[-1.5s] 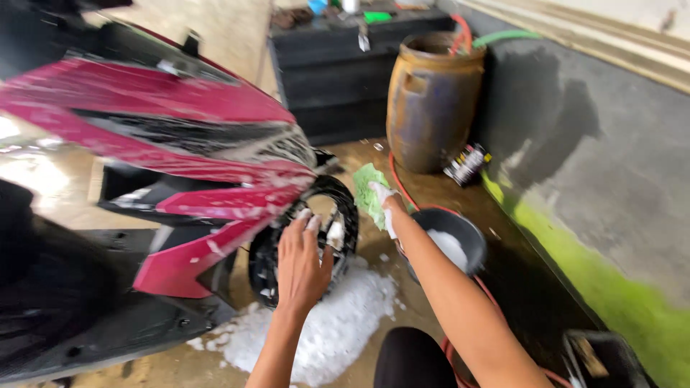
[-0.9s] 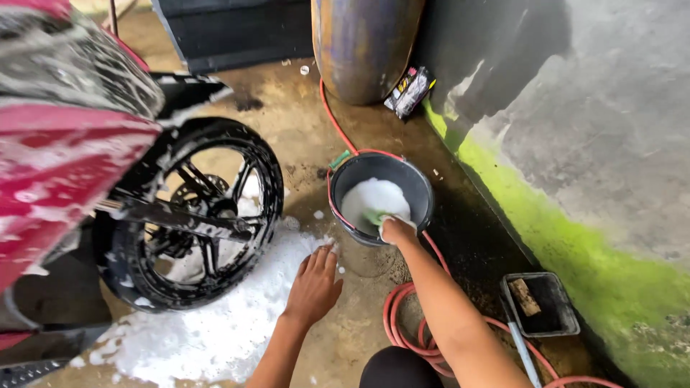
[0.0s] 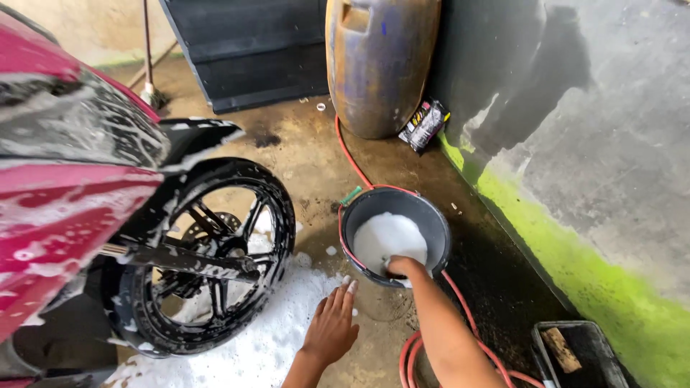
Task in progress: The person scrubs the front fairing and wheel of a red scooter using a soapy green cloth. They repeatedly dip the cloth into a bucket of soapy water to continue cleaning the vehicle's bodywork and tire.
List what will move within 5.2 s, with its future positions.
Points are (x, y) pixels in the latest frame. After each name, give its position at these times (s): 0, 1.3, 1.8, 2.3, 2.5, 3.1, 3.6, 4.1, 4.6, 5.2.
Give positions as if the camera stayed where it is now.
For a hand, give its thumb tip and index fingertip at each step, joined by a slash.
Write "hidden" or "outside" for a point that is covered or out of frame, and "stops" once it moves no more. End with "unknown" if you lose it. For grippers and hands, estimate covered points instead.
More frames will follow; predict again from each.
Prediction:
right hand: (384, 244)/(379, 248) outside outside outside outside unknown

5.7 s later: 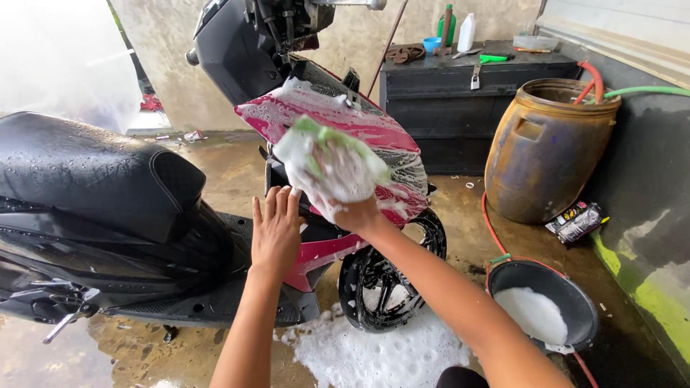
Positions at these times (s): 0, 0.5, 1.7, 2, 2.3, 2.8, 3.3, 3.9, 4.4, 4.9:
soapy green cloth: (329, 162) (397, 218) (361, 223) (362, 222) (315, 201) (389, 227) (346, 193) (404, 167) (383, 205) (406, 191)
left hand: (309, 221)/(295, 194) (303, 221)/(293, 188) (298, 223)/(285, 195) (299, 223)/(284, 196) (289, 223)/(282, 203) (296, 222)/(282, 197) (297, 223)/(281, 195) (300, 221)/(281, 194) (297, 222)/(280, 194) (294, 223)/(282, 193)
right hand: (340, 175)/(330, 165) (375, 226)/(378, 212) (370, 207)/(339, 211) (368, 214)/(359, 200) (308, 219)/(305, 196) (366, 241)/(374, 223) (324, 218)/(328, 201) (389, 170)/(405, 139) (362, 209)/(376, 201) (410, 163)/(405, 157)

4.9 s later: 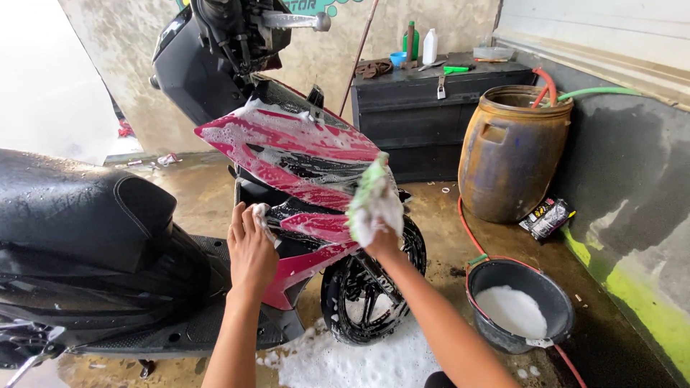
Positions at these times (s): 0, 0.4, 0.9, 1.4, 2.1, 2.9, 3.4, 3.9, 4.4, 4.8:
soapy green cloth: (374, 200) (378, 203) (334, 202) (374, 189) (345, 169) (299, 230) (350, 238) (310, 235) (353, 236) (373, 245)
left hand: (271, 241)/(257, 212) (268, 245)/(260, 211) (272, 241)/(260, 213) (269, 241)/(263, 214) (277, 239)/(262, 211) (263, 242)/(256, 211) (284, 242)/(263, 211) (283, 244)/(261, 214) (257, 252)/(265, 207) (259, 248)/(265, 209)
right hand: (376, 173)/(369, 168) (357, 211)/(371, 197) (315, 221)/(322, 209) (360, 179)/(362, 177) (319, 188)/(338, 159) (296, 254)/(285, 239) (336, 254)/(329, 242) (293, 249)/(283, 229) (367, 261)/(358, 234) (360, 259)/(352, 245)

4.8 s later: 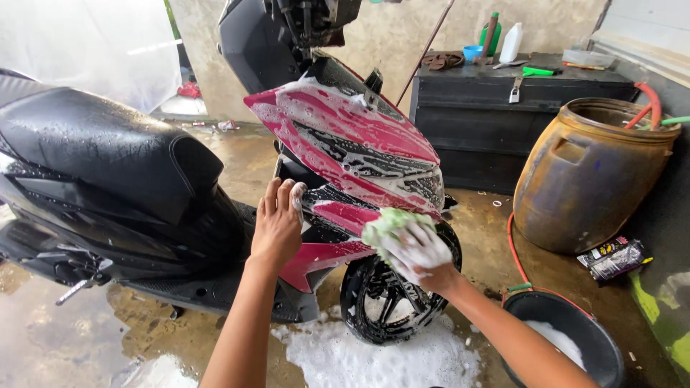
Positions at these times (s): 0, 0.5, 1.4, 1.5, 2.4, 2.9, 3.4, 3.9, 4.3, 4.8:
soapy green cloth: (403, 239) (327, 206) (380, 262) (382, 259) (350, 247) (326, 242) (332, 245) (342, 249) (335, 247) (339, 253)
left hand: (289, 220)/(300, 182) (283, 223)/(297, 194) (276, 263)/(265, 236) (280, 272)/(267, 245) (283, 280)/(270, 256) (280, 280)/(267, 257) (283, 278)/(269, 254) (283, 278)/(271, 253) (282, 281)/(269, 258) (292, 282)/(273, 256)
right hand: (387, 251)/(381, 234) (313, 216)/(306, 197) (357, 259)/(374, 236) (358, 252)/(375, 231) (326, 241)/(336, 233) (308, 259)/(308, 237) (311, 246)/(302, 237) (319, 245)/(325, 234) (316, 244)/(318, 237) (326, 252)/(325, 234)

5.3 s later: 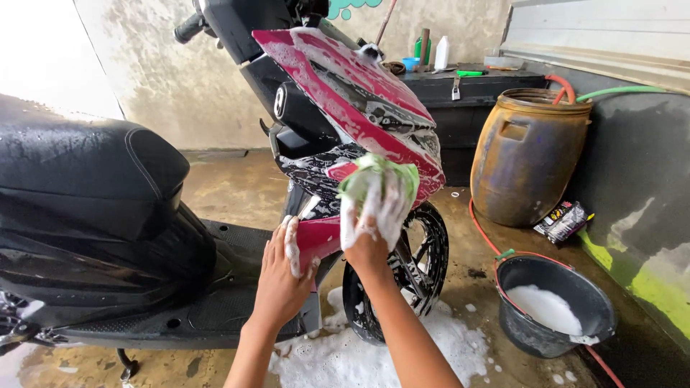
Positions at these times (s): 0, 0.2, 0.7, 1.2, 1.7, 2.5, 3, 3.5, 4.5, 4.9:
soapy green cloth: (378, 196) (326, 184) (405, 204) (375, 186) (393, 195) (388, 171) (404, 192) (385, 195) (389, 200) (421, 193)
left hand: (314, 263)/(294, 223) (314, 264)/(293, 223) (317, 259)/(297, 220) (317, 260)/(291, 222) (321, 265)/(293, 225) (329, 257)/(301, 216) (331, 263)/(319, 213) stops
right hand: (346, 197)/(371, 171) (306, 209)/(311, 173) (356, 209)/(351, 182) (354, 209)/(365, 173) (369, 204)/(379, 182) (357, 180)/(386, 144) (382, 199)/(382, 172) (367, 199)/(374, 173) (358, 203)/(378, 182) (382, 204)/(388, 193)

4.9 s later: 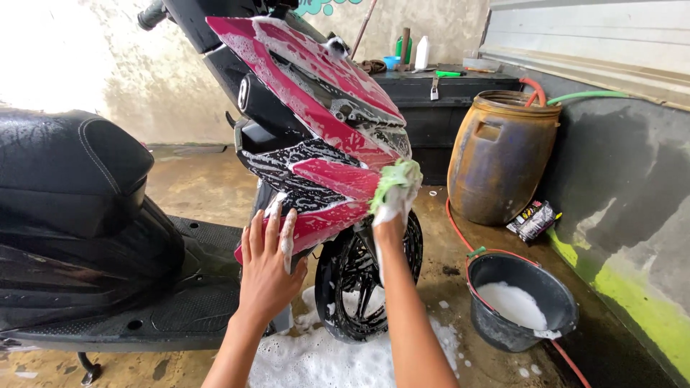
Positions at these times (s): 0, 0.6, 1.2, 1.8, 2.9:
soapy green cloth: (396, 190) (375, 196) (343, 191) (356, 200) (337, 215)
left hand: (303, 261)/(291, 214) (303, 265)/(295, 213) (303, 265)/(292, 218) (303, 267)/(293, 215) (281, 256)/(273, 217)
right hand: (357, 201)/(362, 190) (353, 200)/(362, 177) (322, 199)/(342, 166) (338, 203)/(346, 171) (307, 222)/(323, 188)

